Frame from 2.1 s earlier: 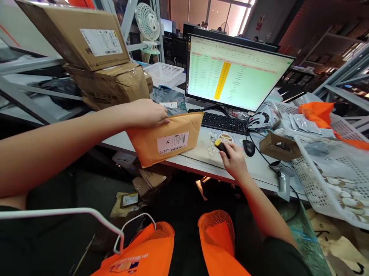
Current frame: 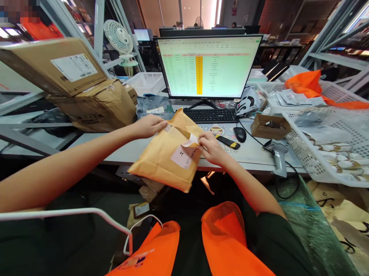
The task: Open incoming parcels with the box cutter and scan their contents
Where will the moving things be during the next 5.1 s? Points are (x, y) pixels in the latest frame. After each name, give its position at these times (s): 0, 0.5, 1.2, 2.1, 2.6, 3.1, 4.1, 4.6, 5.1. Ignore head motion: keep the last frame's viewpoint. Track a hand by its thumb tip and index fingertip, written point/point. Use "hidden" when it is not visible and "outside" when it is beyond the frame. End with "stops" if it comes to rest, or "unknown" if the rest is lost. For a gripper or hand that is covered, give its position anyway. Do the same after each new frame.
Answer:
yellow padded mailer with white label: (168, 152) (169, 157) (175, 170) (175, 167) (181, 175) (180, 181) (180, 170) (198, 161) (215, 164)
flat glossy tan packet: hidden hidden hidden hidden hidden hidden (179, 151) (192, 168) (189, 168)
left hand: (172, 125)/(163, 132) (174, 132)/(168, 141) (185, 144)/(178, 151) (178, 141)/(176, 139) (178, 164)/(182, 160) (175, 167)/(176, 164) (169, 164)/(166, 172) (191, 173)/(192, 168) (180, 172)/(179, 176)
right hand: (196, 145)/(196, 148) (189, 143)/(192, 145) (197, 134)/(195, 137) (185, 138)/(191, 149) (199, 155)/(198, 155) (213, 160)/(217, 167) (214, 145)/(216, 151) (210, 139)/(199, 148) (254, 142)/(251, 146)

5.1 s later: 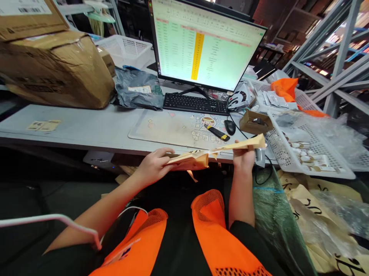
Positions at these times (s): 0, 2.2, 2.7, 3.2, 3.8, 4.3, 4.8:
yellow padded mailer with white label: (210, 155) hidden hidden hidden (304, 206) stops
flat glossy tan packet: (183, 158) hidden (157, 132) (158, 134) (151, 132) (167, 130) (147, 135)
gray barcode scanner: (261, 156) (261, 156) (261, 156) (261, 156) (263, 144) (223, 132) (256, 144)

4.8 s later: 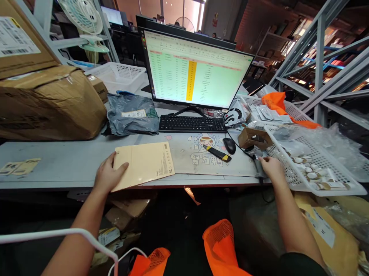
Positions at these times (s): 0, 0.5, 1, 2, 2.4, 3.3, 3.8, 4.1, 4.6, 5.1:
left hand: (125, 161)/(113, 152) (120, 160)/(115, 156) (122, 159)/(118, 157) (121, 159)/(120, 159) (121, 159)/(119, 161) (120, 160)/(119, 161) (120, 160)/(121, 161) (120, 161)/(121, 161) stops
right hand: (257, 156)/(259, 158) (225, 122)/(223, 131) unknown

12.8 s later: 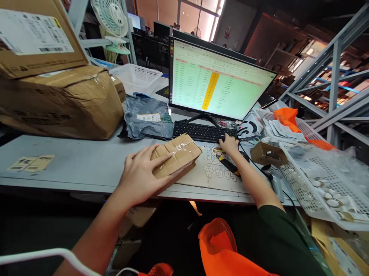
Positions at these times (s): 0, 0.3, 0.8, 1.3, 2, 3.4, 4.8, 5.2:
black and yellow box cutter: (228, 165) (228, 165) (229, 167) (219, 197) (252, 165) (209, 189) (221, 187) (237, 182)
small taped cardboard box with red side: (174, 159) (175, 160) (187, 171) (180, 167) (182, 167) (174, 166) (213, 179) (214, 182)
left hand: (173, 170)/(171, 154) (173, 171)/(172, 154) (172, 172)/(184, 162) (200, 185)/(189, 161) (185, 187)/(186, 169) (186, 183)/(179, 173) (204, 194)/(198, 182) (206, 198)/(200, 186)
right hand: (220, 140)/(224, 136) (221, 144)/(224, 142) (231, 173)/(230, 164) (225, 203)/(218, 191) (249, 170)/(246, 161) (211, 195)/(206, 186) (226, 194)/(220, 183) (242, 187)/(238, 177)

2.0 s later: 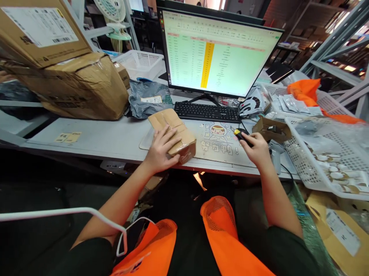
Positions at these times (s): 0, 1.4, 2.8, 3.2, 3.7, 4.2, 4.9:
black and yellow box cutter: (243, 137) (195, 154) (204, 151) (221, 148) (241, 144) (247, 151) (247, 151)
small taped cardboard box with red side: (172, 136) (165, 134) (199, 146) (199, 147) (203, 147) (202, 149) (201, 145)
left hand: (175, 152)/(177, 138) (176, 150)/(168, 140) (191, 158)/(187, 149) (191, 160)/(188, 151) (199, 145)/(201, 132) (196, 143)/(204, 135) unknown
right hand: (239, 141)/(239, 134) (197, 159)/(193, 151) (208, 156)/(204, 148) (224, 151)/(223, 144) (240, 144)/(242, 142) (214, 142)/(216, 131) (216, 147)/(215, 138)

